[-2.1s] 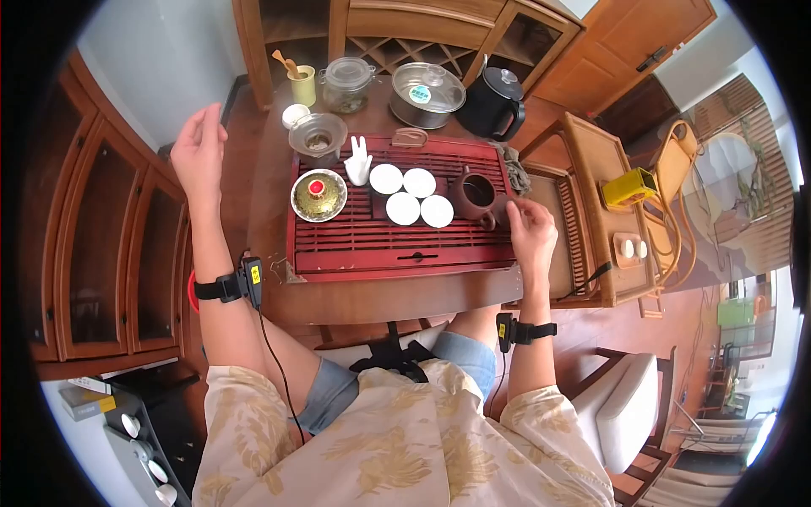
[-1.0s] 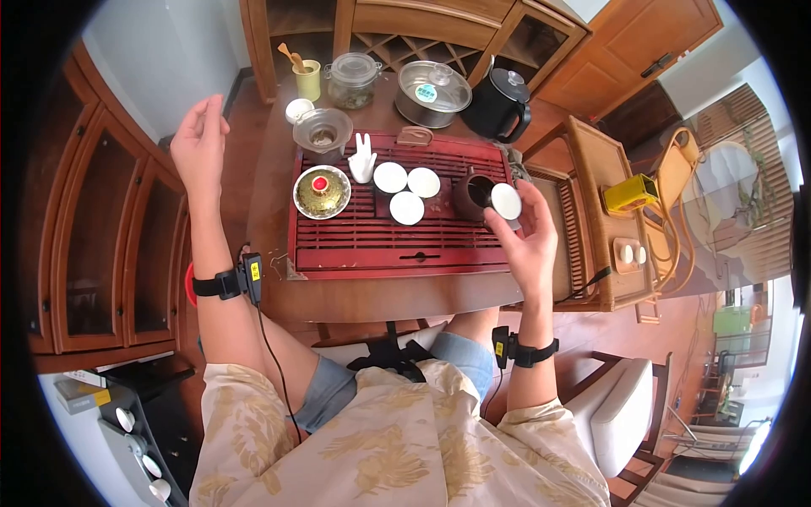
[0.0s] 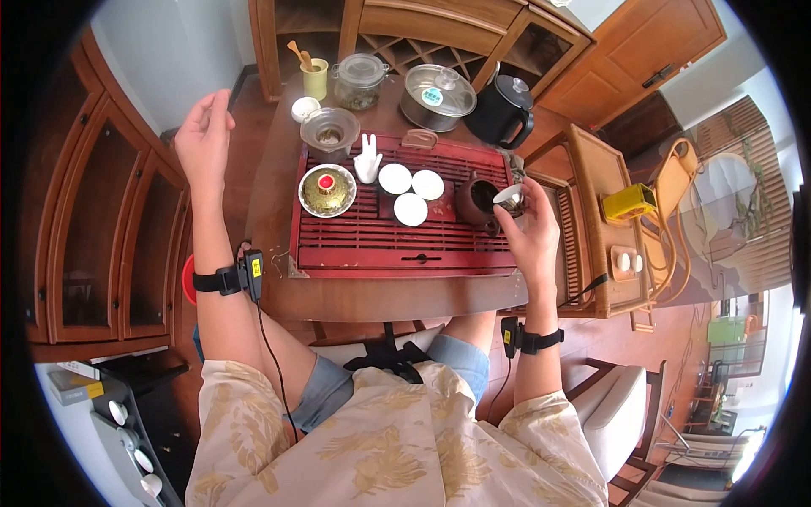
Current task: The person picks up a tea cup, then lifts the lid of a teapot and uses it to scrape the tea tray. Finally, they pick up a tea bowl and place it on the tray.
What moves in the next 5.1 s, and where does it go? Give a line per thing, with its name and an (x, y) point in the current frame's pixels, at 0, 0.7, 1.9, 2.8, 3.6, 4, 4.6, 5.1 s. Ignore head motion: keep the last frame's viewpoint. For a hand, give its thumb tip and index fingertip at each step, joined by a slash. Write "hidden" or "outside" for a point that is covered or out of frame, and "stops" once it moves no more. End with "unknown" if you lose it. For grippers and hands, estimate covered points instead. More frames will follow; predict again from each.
small white tea cup: (508, 196) (442, 239) stops
small white tea cup: (427, 185) (427, 185) (501, 187) (503, 197) (434, 187) stops
small white tea cup: (395, 179) (395, 179) (395, 179) (395, 179) (395, 179) (395, 179) (421, 164) (520, 201)
right hand: (500, 210)/(524, 181) (438, 253)/(457, 211) (488, 201)/(512, 165) (497, 211)/(517, 178) (438, 207)/(441, 168) (402, 195)/(416, 156) (411, 178)/(426, 147) (509, 212)/(526, 184)

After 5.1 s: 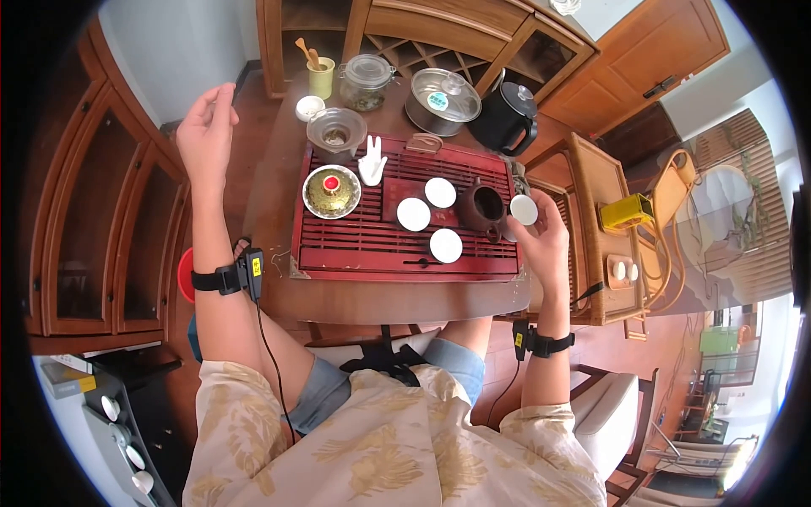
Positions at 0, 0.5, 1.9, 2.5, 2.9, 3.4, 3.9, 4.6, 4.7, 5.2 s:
small white tea cup: (522, 209) (510, 208) (353, 244) stops
small white tea cup: (413, 214) (413, 214) (413, 214) (405, 213) (388, 212) (455, 194) (517, 209) (507, 199) (504, 193) (392, 204)
right hand: (511, 219)/(529, 192) (504, 221)/(520, 191) (365, 254)/(374, 210) (405, 231)/(408, 186) (387, 231)/(390, 184) (438, 210)/(463, 169) (508, 222)/(532, 194) (501, 213)/(518, 179) (494, 209)/(515, 178) (392, 225)/(399, 181)

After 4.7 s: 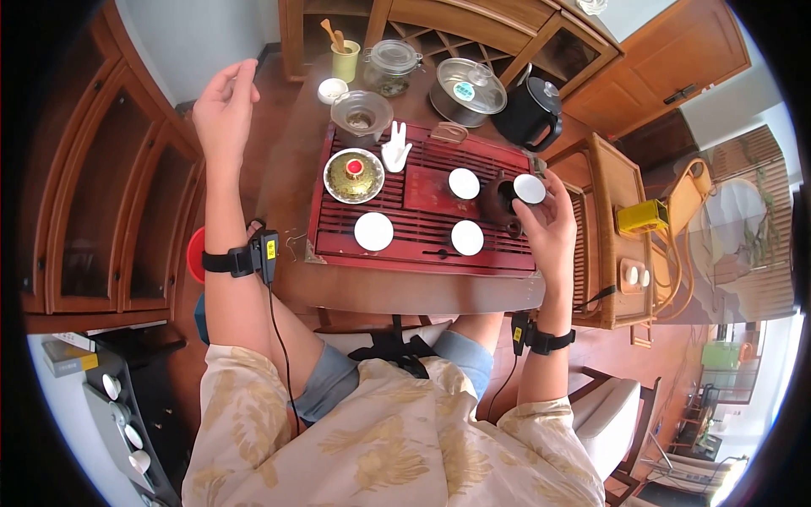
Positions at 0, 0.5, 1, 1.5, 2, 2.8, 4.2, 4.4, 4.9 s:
small white tea cup: (466, 237) (466, 237) (466, 237) (465, 237) (427, 238) (410, 241) stops
small white tea cup: (464, 184) (464, 184) (464, 184) (464, 184) (464, 184) (464, 184) (432, 210) stops
small white tea cup: (528, 189) (415, 192) (398, 199) stops
right hand: (518, 204)/(541, 174) (414, 213)/(424, 168) (398, 221)/(405, 173) (458, 251)/(479, 206) (419, 256)/(440, 204) (415, 245)/(439, 198) (455, 230)/(444, 182) (474, 216)/(471, 183) (536, 221)/(542, 213)

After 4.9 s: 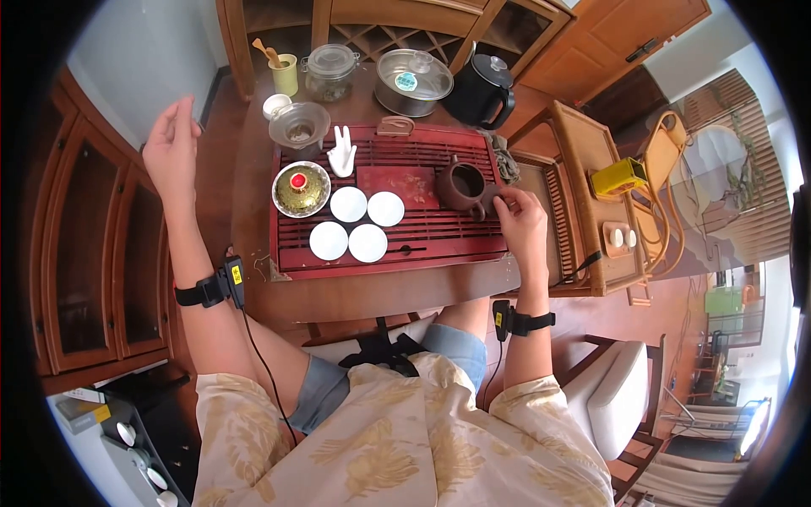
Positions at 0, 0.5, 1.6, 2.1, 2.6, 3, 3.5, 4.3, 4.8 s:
small white tea cup: (385, 209) (385, 209) (385, 209) (385, 209) (385, 209) (385, 209) (385, 209) (385, 209) (447, 187)
brown clay teapot: (461, 186) (461, 186) (461, 186) (461, 186) (461, 185) (460, 171) (465, 148) stops
brown clay teapot lid: (494, 202) (504, 189) (468, 175) (465, 179) (469, 179) (466, 164) (471, 141) stops
right hand: (499, 200)/(505, 191) (510, 189)/(513, 185) (475, 176)/(478, 168) (472, 178)/(477, 169) (477, 210)/(485, 208) (483, 187)/(488, 187) (489, 160)/(494, 157) (400, 202)/(397, 197) (461, 186)/(456, 183)

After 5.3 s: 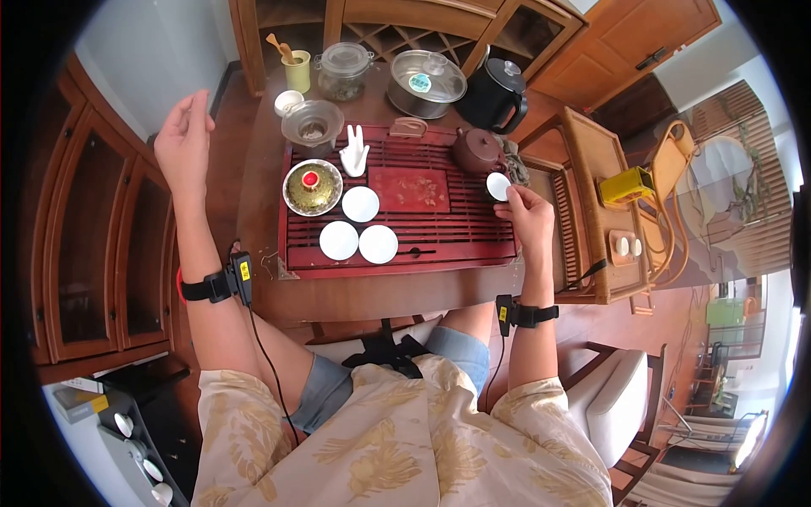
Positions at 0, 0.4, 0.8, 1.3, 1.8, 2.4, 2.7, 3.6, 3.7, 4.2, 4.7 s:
small white tea cup: (378, 245) (378, 245) (381, 243) (513, 220) (510, 216) stops
small white tea cup: (360, 204) (360, 204) (360, 204) (360, 204) (360, 204) (360, 204) (362, 203) (441, 155) (432, 150) (388, 140) (387, 140)
right hand: (511, 187)/(507, 186) (453, 227)/(470, 196) (379, 265)/(395, 215) (498, 230)/(526, 206) (495, 225)/(523, 204) (388, 232)/(390, 212) (373, 228)/(371, 214) (438, 176)/(440, 168) (430, 172)/(433, 164) (388, 160)/(391, 150) (474, 191)/(492, 169)

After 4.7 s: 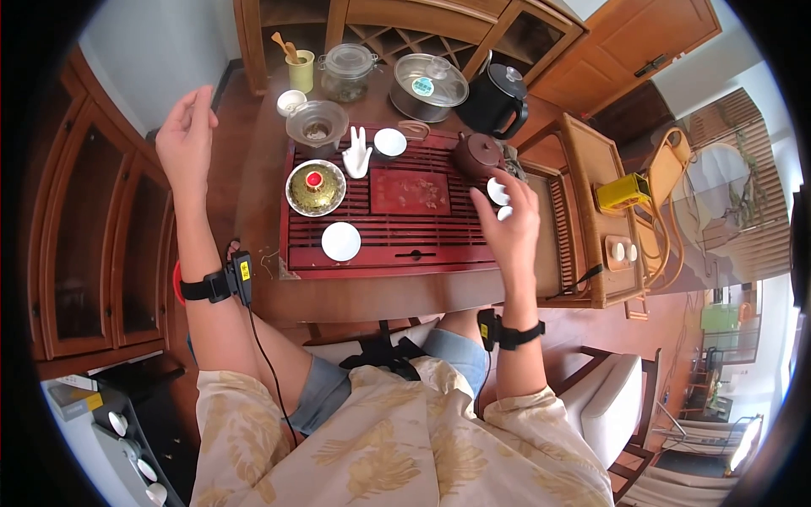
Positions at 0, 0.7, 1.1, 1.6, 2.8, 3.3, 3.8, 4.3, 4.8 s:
small white tea cup: (506, 213) (506, 213) (506, 213) (506, 213) (506, 213) (493, 183) (452, 149) stops
small white tea cup: (498, 191) (446, 173) (423, 148) stops
right hand: (476, 195)/(493, 174) (437, 189)/(457, 154) (416, 162)/(428, 130) (482, 144)/(491, 136) (510, 154)/(516, 155) (481, 195)/(500, 170) (441, 168)/(459, 141) (426, 180)/(425, 172) (413, 176)/(414, 165)

